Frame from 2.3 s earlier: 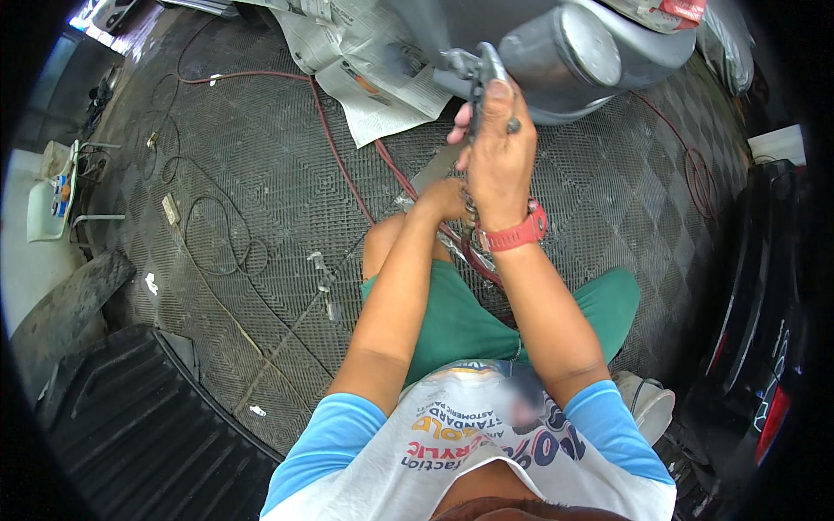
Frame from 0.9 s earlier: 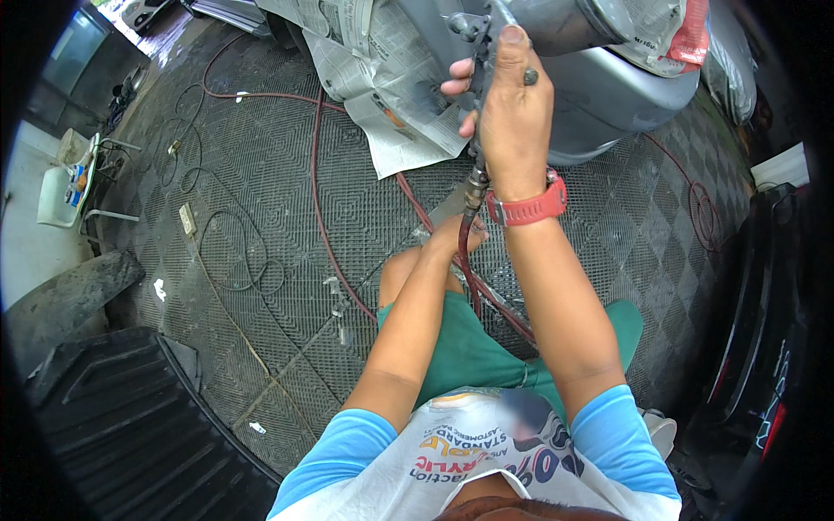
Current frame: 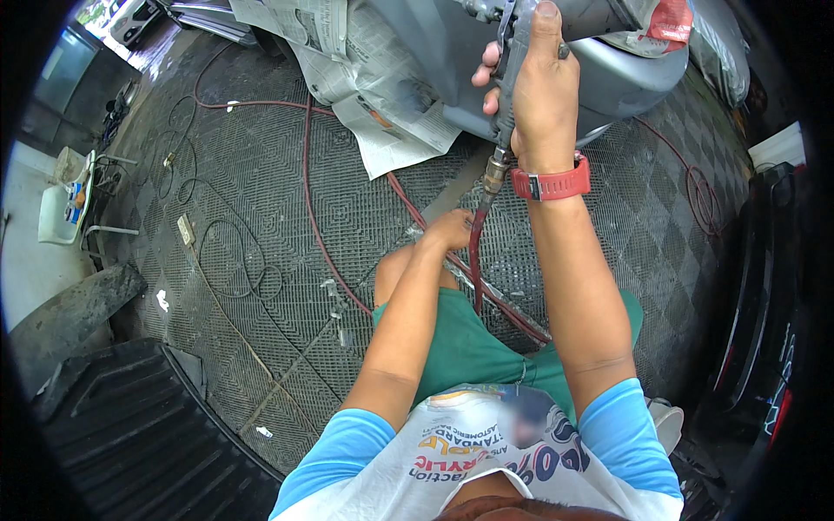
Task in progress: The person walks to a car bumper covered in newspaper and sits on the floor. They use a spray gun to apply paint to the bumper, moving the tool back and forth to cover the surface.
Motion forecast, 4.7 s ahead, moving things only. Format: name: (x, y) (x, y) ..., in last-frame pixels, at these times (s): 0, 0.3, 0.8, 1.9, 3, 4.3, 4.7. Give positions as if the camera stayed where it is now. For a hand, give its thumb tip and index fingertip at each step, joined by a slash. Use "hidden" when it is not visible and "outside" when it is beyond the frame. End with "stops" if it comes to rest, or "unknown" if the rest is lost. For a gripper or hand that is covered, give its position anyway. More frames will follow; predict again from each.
metal paint spray gun with cup: (521, 26) (552, 71) (546, 128) (620, 213) (627, 175) (594, 102) (623, 102)
right hand: (548, 2)/(492, 23) (553, 74)/(509, 87) (526, 149)/(516, 134) (607, 223)/(592, 205) (620, 197)/(588, 182) (575, 125)/(552, 108) (620, 120)/(579, 107)

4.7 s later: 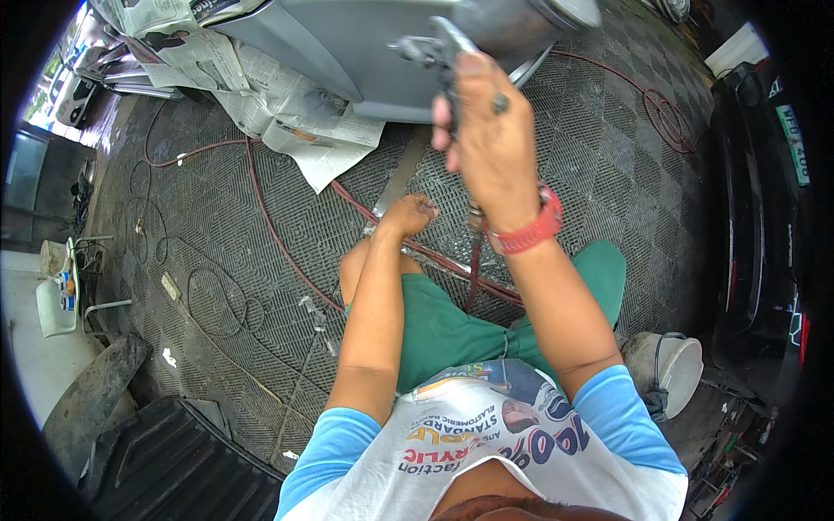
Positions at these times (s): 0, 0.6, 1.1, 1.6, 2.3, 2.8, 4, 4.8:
metal paint spray gun with cup: (476, 36) (639, 93) (661, 82) (651, 60) (670, 61) (650, 71) (654, 77) (616, 110)
right hand: (465, 58)/(437, 63) (655, 106)/(610, 101) (680, 86)/(637, 77) (674, 18)/(627, 40) outside/(651, 11) (675, 79)/(628, 74) (681, 45)/(645, 45) (620, 125)/(591, 113)

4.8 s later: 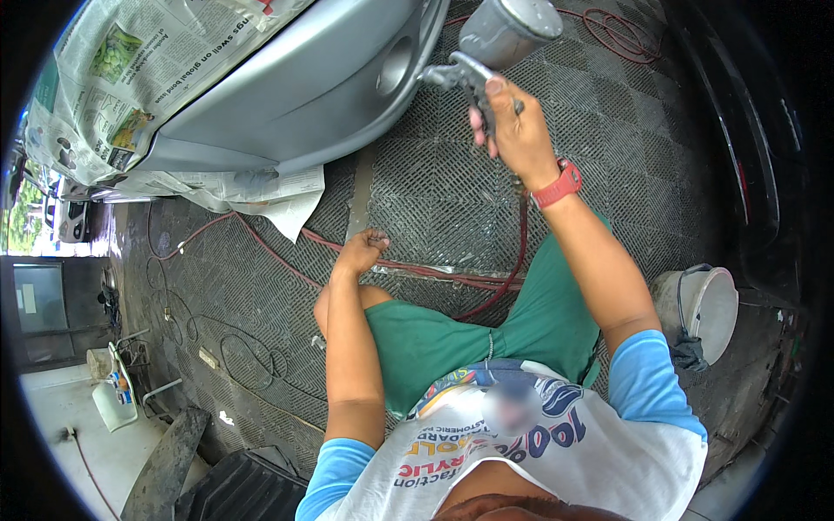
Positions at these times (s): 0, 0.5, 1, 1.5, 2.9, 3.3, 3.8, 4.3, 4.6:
metal paint spray gun with cup: (482, 65) (483, 65) (453, 110) (431, 146) (392, 166) (387, 161) (494, 112) (470, 85) (482, 71)
left hand: (387, 243)/(381, 239) (386, 246)/(379, 242) (384, 252)/(377, 246) (384, 254)/(375, 248) (376, 267)/(365, 258) (375, 267)/(365, 260) (390, 254)/(382, 247) (389, 261)/(379, 250) (387, 267)/(374, 256)
right hand: (486, 82)/(462, 82) (481, 86)/(463, 82) (449, 136)/(438, 124) (433, 166)/(423, 159) (386, 194)/(385, 180) (384, 189)/(380, 176) (490, 123)/(473, 129) (480, 78)/(464, 96) (485, 38)/(469, 49)

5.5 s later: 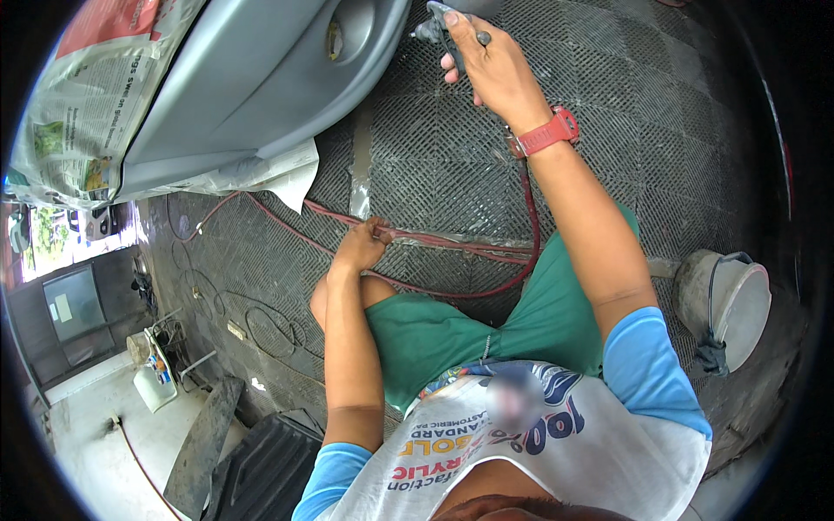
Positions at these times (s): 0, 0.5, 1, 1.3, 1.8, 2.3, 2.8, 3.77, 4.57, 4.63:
metal paint spray gun with cup: (443, 26) (379, 33) (394, 23) (432, 25) (450, 9) (453, 4) (405, 37) (533, 8) hidden hidden
red air hose: (469, 296) (469, 296) (469, 296) (469, 296) (469, 296) (469, 296) (469, 296) (469, 296) outside outside
left hand: (392, 234)/(383, 223) (395, 235)/(383, 224) (395, 235)/(381, 223) (388, 235)/(380, 226) (389, 238)/(380, 229) (385, 241)/(374, 230) (393, 234)/(383, 222) (458, 317)/(476, 277) (374, 480)/(362, 454) (373, 488)/(362, 466)
right hand: (443, 20)/(437, 33) (382, 26)/(387, 41) (401, 22)/(409, 23) (416, 48)/(415, 38) outside outside (424, 33)/(403, 50) (539, 22)/(509, 22) unknown

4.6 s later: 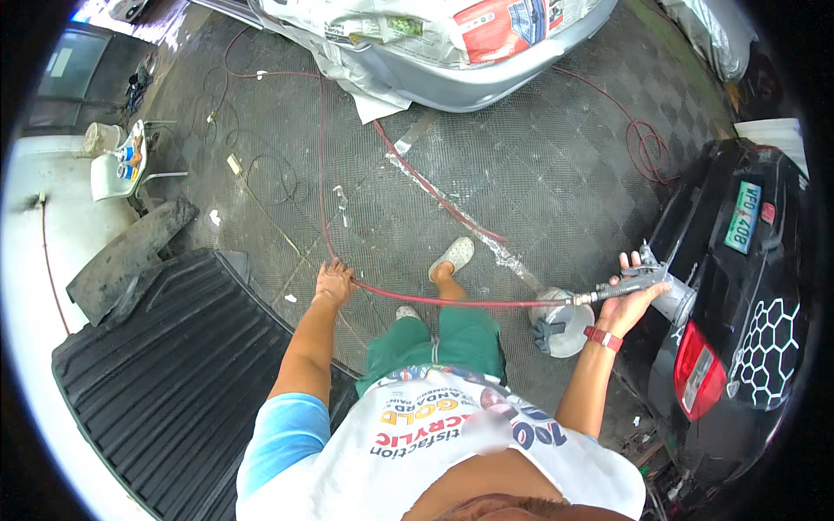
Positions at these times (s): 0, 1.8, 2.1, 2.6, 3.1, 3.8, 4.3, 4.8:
metal paint spray gun with cup: (655, 281) (577, 86) (551, 71) (601, 53) (638, 39) (594, 71) (616, 68) (640, 54)
red air hose: (410, 298) (418, 284) (432, 299) (484, 272) (541, 252) (556, 315) (542, 307) (533, 295)
left hand: (354, 287)/(351, 272) (436, 334)/(431, 353) (452, 323)/(456, 337) (498, 282)/(487, 302) (571, 248)/(558, 265) (595, 308)/(584, 325) (583, 305)/(571, 318) (593, 279)/(578, 295)
right hand: (670, 286)/(652, 258) (575, 88)/(553, 92) (551, 72)/(534, 82) (603, 53)/(589, 65) (638, 40)/(626, 47) (600, 84)/(588, 81) (617, 80)/(607, 74) (641, 59)/(629, 55)

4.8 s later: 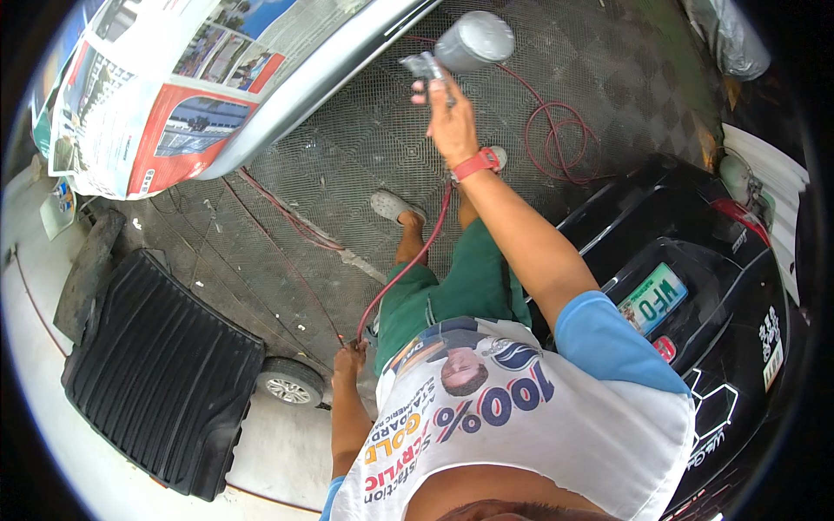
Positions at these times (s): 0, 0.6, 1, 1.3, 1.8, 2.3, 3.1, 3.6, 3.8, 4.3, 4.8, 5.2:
metal paint spray gun with cup: (448, 60) (651, 43) outside outside outside outside outside outside outside outside outside outside
red air hose: (378, 297) (446, 186) (610, 24) stops
left hand: (365, 339)/(358, 344) (437, 233)/(433, 259) (508, 68)/(466, 60) (449, 45)/(442, 26) outside outside outside outside outside outside outside outside
right hand: (431, 80)/(431, 63) (658, 45)/(624, 26) (621, 5)/outside outside outside outside outside outside outside outside outside outside

